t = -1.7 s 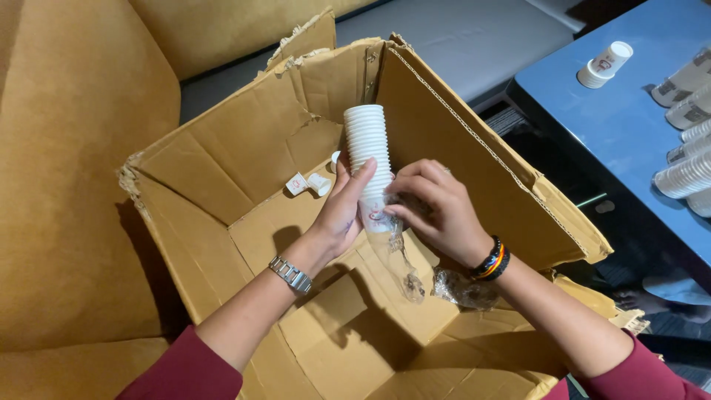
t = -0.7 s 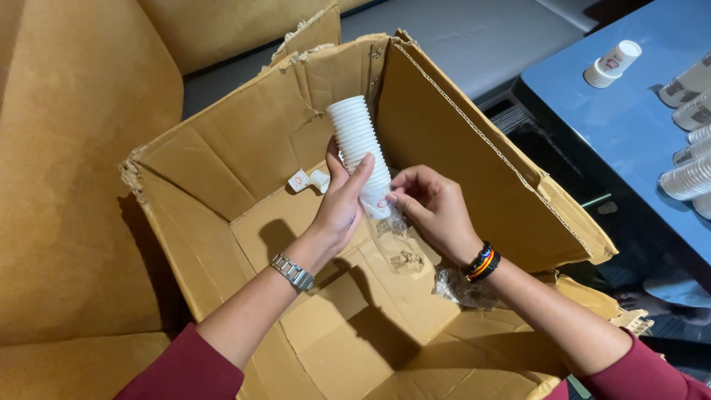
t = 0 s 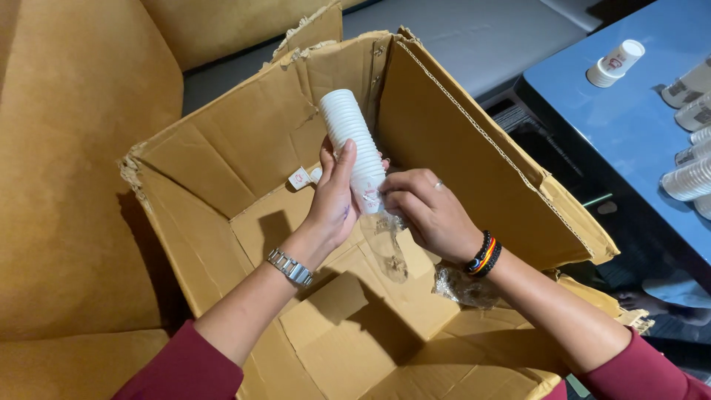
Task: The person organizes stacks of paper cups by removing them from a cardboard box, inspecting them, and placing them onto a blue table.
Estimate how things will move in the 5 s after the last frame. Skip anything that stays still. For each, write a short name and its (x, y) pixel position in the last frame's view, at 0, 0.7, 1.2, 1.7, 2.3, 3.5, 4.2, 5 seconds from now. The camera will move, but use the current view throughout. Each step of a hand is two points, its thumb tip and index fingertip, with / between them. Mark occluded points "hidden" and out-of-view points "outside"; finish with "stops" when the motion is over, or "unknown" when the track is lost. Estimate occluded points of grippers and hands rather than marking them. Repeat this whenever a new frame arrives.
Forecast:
stack of white paper cups: (354, 150) (375, 159) (372, 176) (372, 179) (394, 181) (423, 181) (423, 182) (410, 147)
clear printed plastic sleeve: (384, 236) (396, 239) (428, 282) (447, 266) (411, 253) (376, 240) (369, 235) (377, 219)
left hand: (346, 143)/(349, 137) (386, 166)/(341, 102) (375, 150)/(347, 120) (376, 155)/(340, 142) (406, 177)/(370, 138) (422, 230)/(422, 201) (399, 182)/(388, 159) (407, 200)/(411, 175)
right hand: (392, 208)/(389, 199) (403, 199)/(410, 192) (406, 197)/(404, 187) (401, 183)/(411, 169) (388, 230)/(382, 200) (431, 182)/(445, 118) (431, 174)/(444, 120) (443, 166)/(466, 126)

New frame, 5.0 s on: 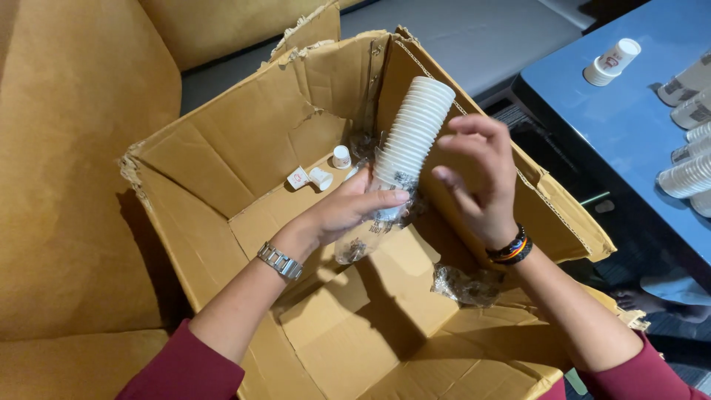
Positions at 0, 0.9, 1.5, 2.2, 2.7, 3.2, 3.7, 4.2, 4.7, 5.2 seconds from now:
stack of white paper cups: (409, 144) (399, 143) (389, 154) (375, 160) (376, 163) (373, 181) (381, 184) (383, 193) (400, 186) (402, 194)
clear printed plastic sleeve: (375, 217) (381, 224) (392, 239) (389, 236) (380, 240) (366, 264) (366, 264) (359, 275) (346, 258) hidden
left hand: (405, 197)/(409, 172) (406, 215)/(395, 162) (402, 197)/(391, 157) (387, 191)/(345, 127) (387, 170)/(350, 121) (388, 162)/(359, 113) (391, 180)/(364, 127) (394, 220)/(383, 139) (403, 228)/(394, 186) (398, 227)/(372, 125)
right hand: (441, 164)/(465, 123) (406, 191)/(407, 179) (417, 191)/(418, 186) (419, 184)/(415, 173) (402, 194)/(409, 187) (398, 203)/(408, 203) (396, 208)/(400, 197) (396, 207)/(402, 186) (417, 194)/(423, 138) (422, 179)/(406, 153)

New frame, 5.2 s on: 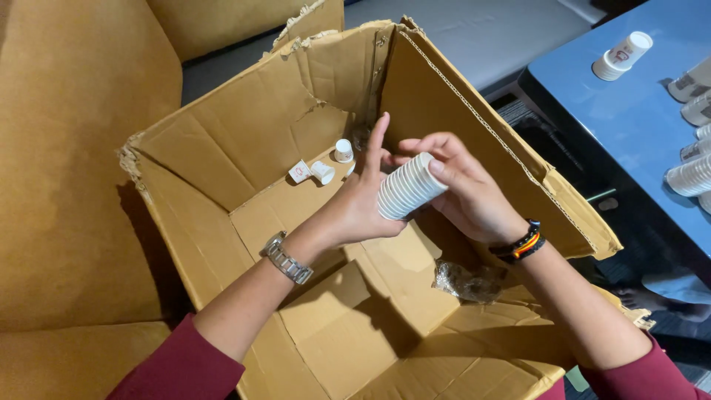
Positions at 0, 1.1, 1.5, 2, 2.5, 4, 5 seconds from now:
stack of white paper cups: (407, 190) (375, 188) (390, 167) (384, 180) (396, 169) (402, 188) (403, 205)
clear printed plastic sleeve: hidden (312, 135) (330, 122) (335, 127) (354, 121) hidden (406, 187)
left hand: (401, 224)/(376, 120) (357, 143)/(358, 142) (391, 160)/(391, 138) (376, 148)/(371, 123) (400, 165)/(403, 139) (380, 191)/(391, 170) (403, 239)/(413, 149)
right hand: (427, 175)/(411, 149) (384, 209)/(380, 164) (400, 199)/(407, 153) (393, 207)/(390, 156) (400, 204)/(404, 143) (455, 184)/(430, 140) (419, 169)/(424, 181)

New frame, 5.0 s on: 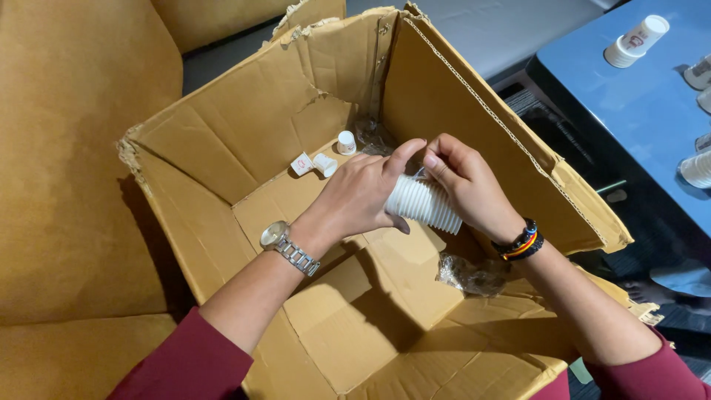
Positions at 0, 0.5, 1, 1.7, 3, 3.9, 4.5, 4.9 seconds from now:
stack of white paper cups: (405, 197) (407, 194) (415, 203) (432, 214) (432, 169) (445, 144) (438, 153) (433, 160)
clear printed plastic sleeve: (409, 178) hidden hidden (368, 194) (411, 197) (407, 188) (395, 216) (389, 218)
left hand: (406, 231)/(417, 138) (408, 230)/(405, 156) (420, 232)/(416, 146) (461, 245)/(434, 161) (412, 233)/(422, 173) (403, 201)/(399, 208) (393, 209)/(393, 203) (402, 219)/(404, 201)
right hand: (422, 159)/(428, 172) (440, 141)/(431, 159) (422, 159)/(417, 167) (426, 181)/(416, 181) (442, 150)/(448, 115) (451, 142)/(473, 101) (440, 150)/(469, 99) (434, 153)/(460, 106)

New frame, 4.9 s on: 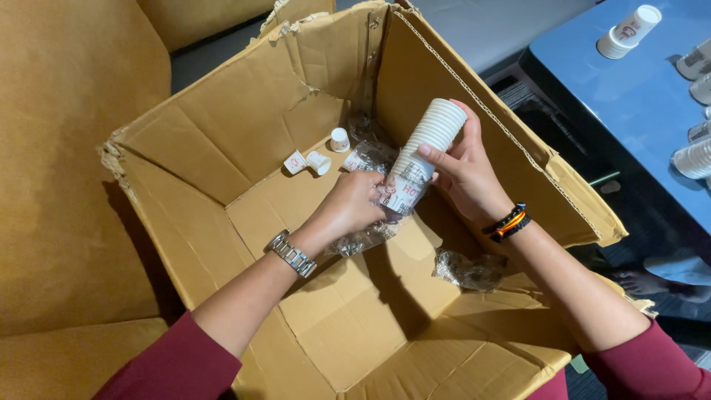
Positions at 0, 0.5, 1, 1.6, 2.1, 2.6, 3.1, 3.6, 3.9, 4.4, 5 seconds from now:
stack of white paper cups: (423, 157) (433, 137) (451, 124) (467, 114) (462, 121) (461, 113) (462, 115) (442, 148) (464, 125) (427, 199) (422, 212)
clear printed plastic sleeve: (381, 217) (375, 212) (385, 184) (367, 209) (373, 185) (369, 196) (378, 191) (368, 164) (372, 169) (368, 189) (352, 200)
left hand: (395, 217)/(396, 199) (392, 205)/(401, 190) (363, 183)/(381, 174) (398, 197)/(385, 178) (379, 178)/(371, 162) (390, 189)/(372, 167) (396, 187)/(384, 153) (361, 152)/(364, 129) (378, 171)/(366, 140) (376, 191)/(385, 124) (357, 188)/(363, 158)
right hand: (424, 150)/(450, 101) (430, 146)/(472, 86) (439, 143)/(494, 81) (451, 130)/(520, 72) (462, 142)/(491, 70) (435, 141)/(546, 56) (439, 140)/(544, 62) (444, 163)/(472, 85) (454, 149)/(482, 81) (439, 222)/(421, 119) (433, 233)/(406, 140)

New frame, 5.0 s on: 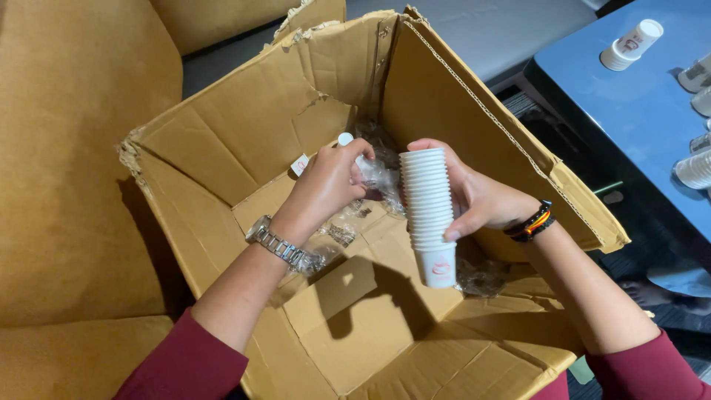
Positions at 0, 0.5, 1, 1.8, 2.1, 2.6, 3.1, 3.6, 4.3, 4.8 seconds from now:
stack of white paper cups: (429, 216) (488, 117) (455, 140) (443, 151) (435, 165) (408, 194) (385, 224) (391, 231) (403, 229) (386, 229)
clear printed plastic sleeve: (359, 203) (387, 189) (375, 205) (387, 237) (384, 246) (397, 239) (377, 240) (390, 231) (402, 228) (384, 225)
left hand: (364, 192)/(370, 162) (377, 194)/(391, 157) (379, 193)/(389, 145) (416, 195)/(400, 133) (424, 200)/(407, 129) (414, 187)/(397, 118) (413, 184)/(406, 131) (394, 173)/(403, 140) (412, 187)/(410, 177) (398, 157)/(387, 131)
right hand: (440, 237)/(413, 144) (488, 133)/(519, 77) (441, 169)/(514, 77) (430, 181)/(491, 83) (433, 196)/(465, 92) (449, 214)/(429, 138) (418, 209)/(392, 183) (409, 200)/(406, 192) (425, 182)/(423, 181) (413, 189)/(409, 185)

